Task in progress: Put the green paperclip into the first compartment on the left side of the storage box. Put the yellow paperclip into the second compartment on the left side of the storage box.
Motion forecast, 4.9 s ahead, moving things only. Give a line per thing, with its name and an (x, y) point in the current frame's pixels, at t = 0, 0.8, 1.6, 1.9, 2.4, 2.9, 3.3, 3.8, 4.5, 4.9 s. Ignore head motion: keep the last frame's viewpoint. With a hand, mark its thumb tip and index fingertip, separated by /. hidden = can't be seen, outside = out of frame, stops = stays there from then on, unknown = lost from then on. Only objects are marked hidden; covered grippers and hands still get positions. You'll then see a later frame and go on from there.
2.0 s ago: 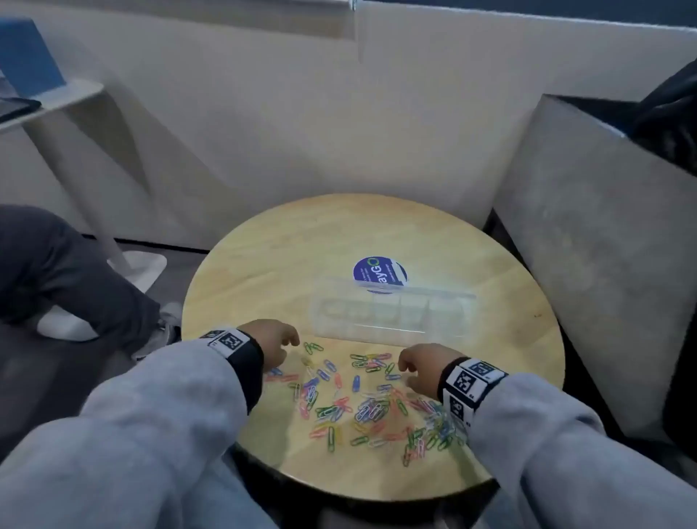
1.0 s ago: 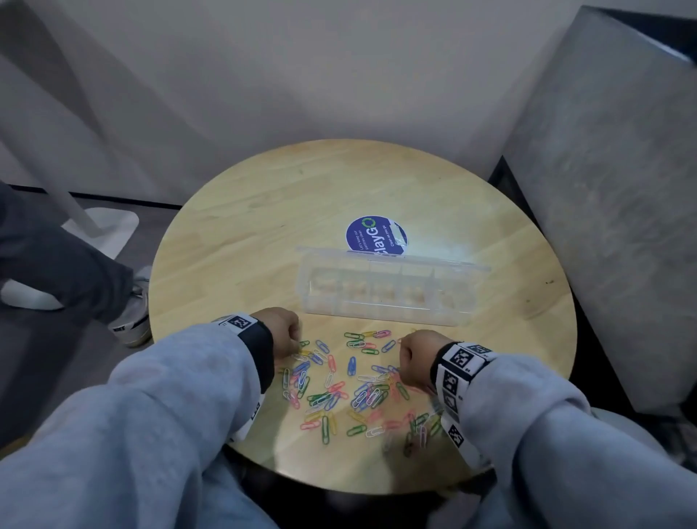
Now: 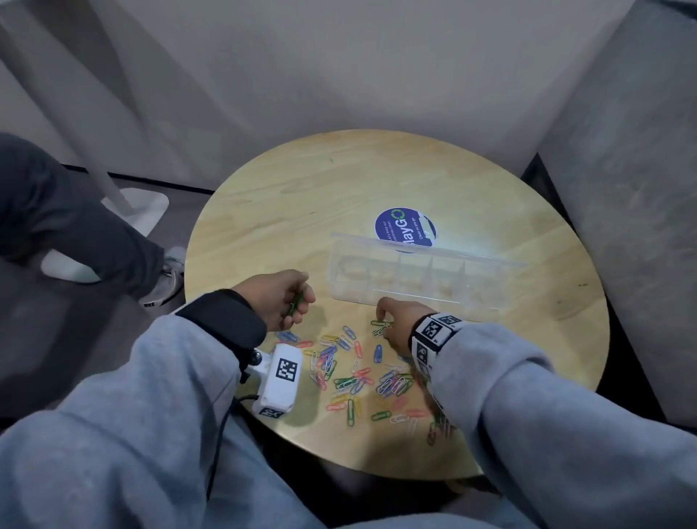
bunch of green paperclips: (293, 305) hidden hidden hidden (331, 297) (318, 285) (324, 257) (332, 265) (341, 275) (341, 275)
bunch of green paperclips: hidden hidden hidden hidden (433, 323) (405, 307) (341, 273) (353, 275) stops
left hand: (306, 277)/(310, 299) (327, 358)/(327, 349) (326, 349)/(332, 347) (327, 349)/(332, 351) (333, 288)/(340, 295) (318, 246)/(339, 269) (319, 213)/(344, 238) (349, 253)/(356, 250) (336, 329)/(330, 321) (334, 328)/(325, 328)
right hand: (392, 328)/(381, 318) (408, 346)/(408, 340) (405, 346)/(404, 343) (402, 347)/(397, 348) (420, 312)/(423, 305) (415, 295)/(392, 295) (366, 264)/(352, 252) (422, 320)/(408, 322) (412, 340)/(411, 340) (418, 341)/(416, 343)

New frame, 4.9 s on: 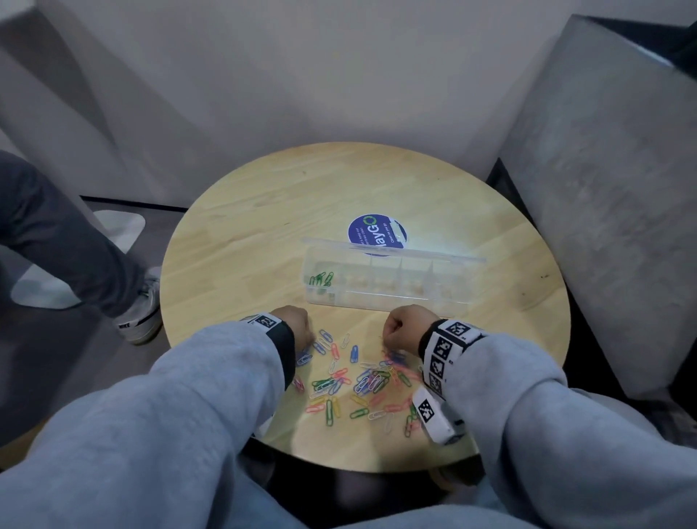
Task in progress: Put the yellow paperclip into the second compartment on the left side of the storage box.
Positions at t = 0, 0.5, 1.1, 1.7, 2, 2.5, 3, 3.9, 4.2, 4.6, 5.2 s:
bunch of yellow paperclips: hidden hidden hidden hidden (260, 319) hidden hidden (268, 319) (284, 328) hidden hidden
left hand: (310, 333)/(302, 333) (268, 294)/(268, 296) (257, 338)/(258, 328) (268, 341)/(272, 337) (273, 313)/(275, 320) (284, 338)/(291, 335) (291, 355)/(290, 350) (276, 311)/(278, 314) (308, 316)/(306, 322) (320, 394)/(337, 393) (323, 379)/(328, 380)
right hand: (391, 338)/(388, 340) (392, 345)/(378, 348) (361, 393)/(360, 387) (364, 379)/(366, 389) (359, 385)/(359, 394) (366, 362)/(347, 369) (336, 404)/(317, 390) (343, 383)/(343, 393) (364, 353)/(353, 349) (387, 334)/(384, 339) (393, 338)/(391, 339)

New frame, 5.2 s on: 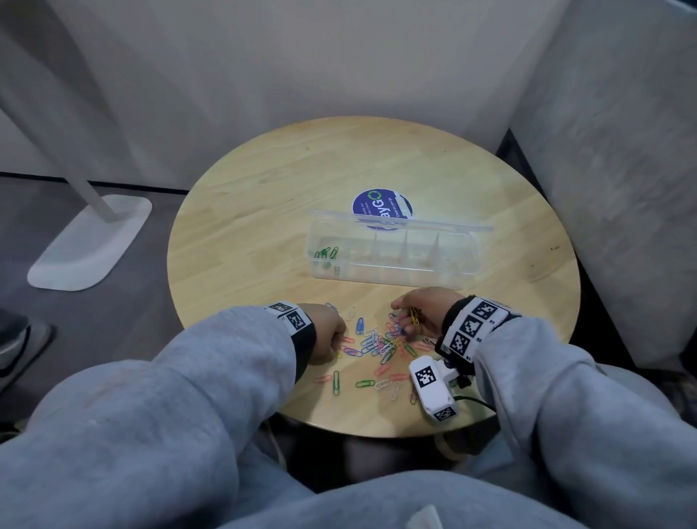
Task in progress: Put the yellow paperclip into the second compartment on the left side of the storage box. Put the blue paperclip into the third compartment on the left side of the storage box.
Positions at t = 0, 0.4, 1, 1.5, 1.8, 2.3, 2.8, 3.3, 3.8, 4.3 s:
bunch of yellow paperclips: (415, 317) (382, 265) (371, 259) (361, 255) stops
left hand: (329, 350)/(334, 351) (335, 297)/(331, 296) (359, 231)/(363, 225) (326, 247)/(337, 249) (317, 309)/(324, 309) (357, 352)/(358, 348) (345, 329)/(344, 324) (317, 292)/(323, 281) (313, 309)/(313, 299) (315, 319)/(320, 308)
right hand: (398, 309)/(397, 310) (376, 259)/(372, 249) (420, 280)/(404, 271) (403, 314)/(389, 312) (386, 336)/(379, 332) (380, 335)/(374, 326) (377, 343)/(372, 335) (384, 329)/(383, 330) (405, 310)/(397, 306) (364, 324)/(350, 315)

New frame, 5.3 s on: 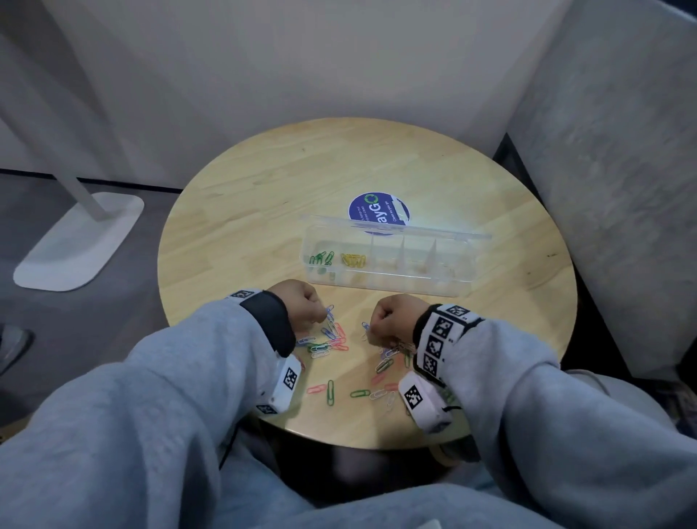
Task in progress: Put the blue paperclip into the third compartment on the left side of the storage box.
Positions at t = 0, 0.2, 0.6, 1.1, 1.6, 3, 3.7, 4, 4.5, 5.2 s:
bunch of blue paperclips: (329, 309) (327, 297) (325, 293) (284, 290) (257, 295) hidden (254, 303) (256, 300) (260, 294) (265, 286)
bunch of blue paperclips: (367, 326) (373, 319) (381, 315) hidden hidden (343, 318) (357, 321) hidden hidden hidden
left hand: (318, 315)/(314, 313) (324, 311)/(313, 307) (322, 298)/(329, 296) (290, 283)/(289, 286) (266, 282)/(267, 290) (268, 326)/(262, 330) (259, 298)/(268, 296) (261, 312)/(269, 309) (281, 325)/(277, 324) (268, 277)/(284, 274)
right hand: (372, 337)/(377, 334) (375, 328)/(375, 318) (386, 323)/(377, 320) (356, 319)/(367, 318) (323, 329)/(327, 306) (340, 328)/(348, 327) (348, 313)/(343, 314) (316, 328)/(310, 330) (314, 341)/(310, 341) (352, 307)/(360, 303)

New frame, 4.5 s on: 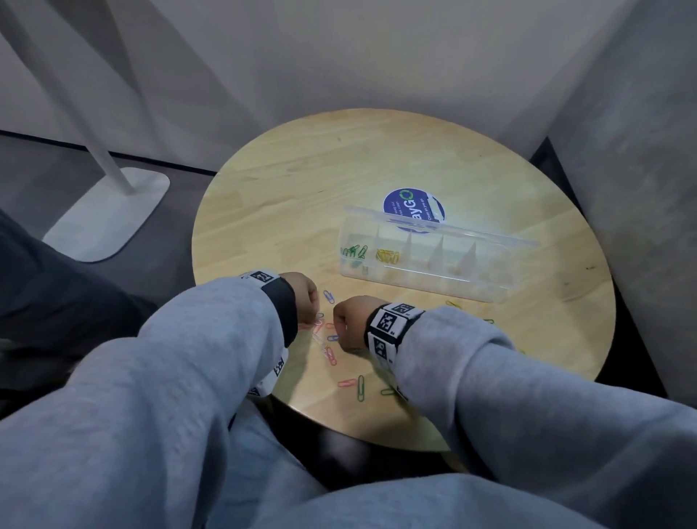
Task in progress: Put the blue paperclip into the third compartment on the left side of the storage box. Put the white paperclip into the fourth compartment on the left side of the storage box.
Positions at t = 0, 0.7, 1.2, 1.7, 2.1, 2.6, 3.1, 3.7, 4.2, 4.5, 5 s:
bunch of blue paperclips: (294, 282) (300, 274) (328, 297) (358, 285) (383, 274) (415, 261) stops
bunch of blue paperclips: hidden hidden (435, 310) (428, 256) (425, 263) stops
left hand: (313, 316)/(311, 315) (306, 266)/(323, 265) (323, 297)/(331, 294) (326, 303)/(323, 309) (422, 256)/(415, 258) (419, 239)/(421, 237) (358, 318)/(364, 310) (372, 334)/(364, 330) (371, 287)/(372, 282) (364, 289)/(363, 294) (357, 328)/(348, 326)
right hand: (346, 335)/(342, 335) (388, 304)/(399, 301) (429, 300)/(415, 295) (434, 257)/(424, 249) (470, 288)/(454, 277) (446, 316)/(435, 312) (412, 344)/(410, 319) (403, 341)/(404, 327) (401, 344)/(413, 333) (414, 343)/(417, 344) (416, 324)/(419, 322)

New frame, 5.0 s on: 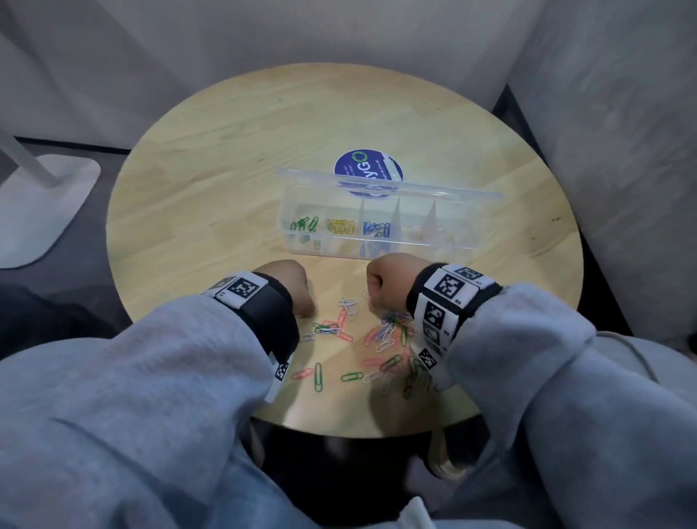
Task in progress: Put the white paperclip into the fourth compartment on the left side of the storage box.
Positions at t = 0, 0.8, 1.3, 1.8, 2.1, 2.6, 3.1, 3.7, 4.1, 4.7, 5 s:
bunch of white paperclips: hidden (300, 273) hidden hidden hidden (337, 291) (343, 284) hidden hidden (362, 271) (361, 261)
bunch of white paperclips: hidden hidden hidden hidden hidden hidden hidden hidden (450, 280) (471, 267) (437, 216)
left hand: (311, 310)/(301, 309) (308, 263)/(323, 252) (360, 309)/(332, 304) (353, 315)/(339, 314) (345, 313)/(338, 316) (350, 279)/(359, 279) (358, 261)/(368, 284) (366, 327)/(350, 322) (375, 290)/(378, 295) (365, 258)/(375, 264) (375, 242)/(384, 248)
right hand: (376, 299)/(378, 296) (367, 301)/(369, 300) (445, 280)/(442, 273) (452, 278)/(454, 283) (443, 287)/(440, 295) (448, 288)/(431, 286) (433, 298)/(433, 298) (435, 313)/(435, 313) (447, 284)/(457, 281) (463, 262)/(457, 255) (454, 234)/(431, 212)

